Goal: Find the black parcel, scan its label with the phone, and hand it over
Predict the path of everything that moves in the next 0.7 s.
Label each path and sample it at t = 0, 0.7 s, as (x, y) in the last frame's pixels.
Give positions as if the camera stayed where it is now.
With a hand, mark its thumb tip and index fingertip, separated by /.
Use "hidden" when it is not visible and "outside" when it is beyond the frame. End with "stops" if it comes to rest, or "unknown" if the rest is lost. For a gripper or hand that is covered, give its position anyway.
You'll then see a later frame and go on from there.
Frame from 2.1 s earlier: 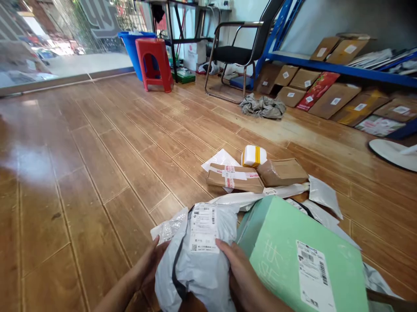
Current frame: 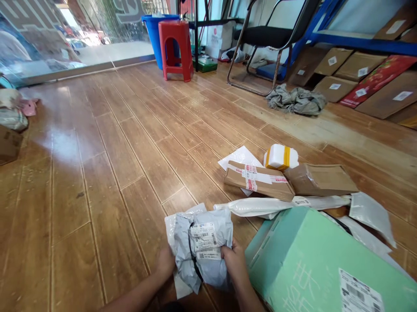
crumpled grey mailer: (204, 247) (170, 259)
flat white padded mailer: (179, 243) (191, 223)
left hand: (177, 249)/(176, 245) (169, 222)/(171, 215)
right hand: (224, 247)/(220, 244) (196, 241)/(193, 228)

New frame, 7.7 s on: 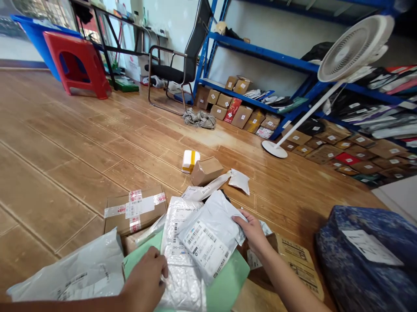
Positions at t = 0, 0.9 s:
light grey mailer with barcode label: (212, 234) (243, 225)
long white bubble mailer: (181, 256) (193, 223)
left hand: (154, 284)/(165, 272) (186, 207)/(188, 208)
right hand: (233, 216)/(232, 212) (264, 219)/(262, 214)

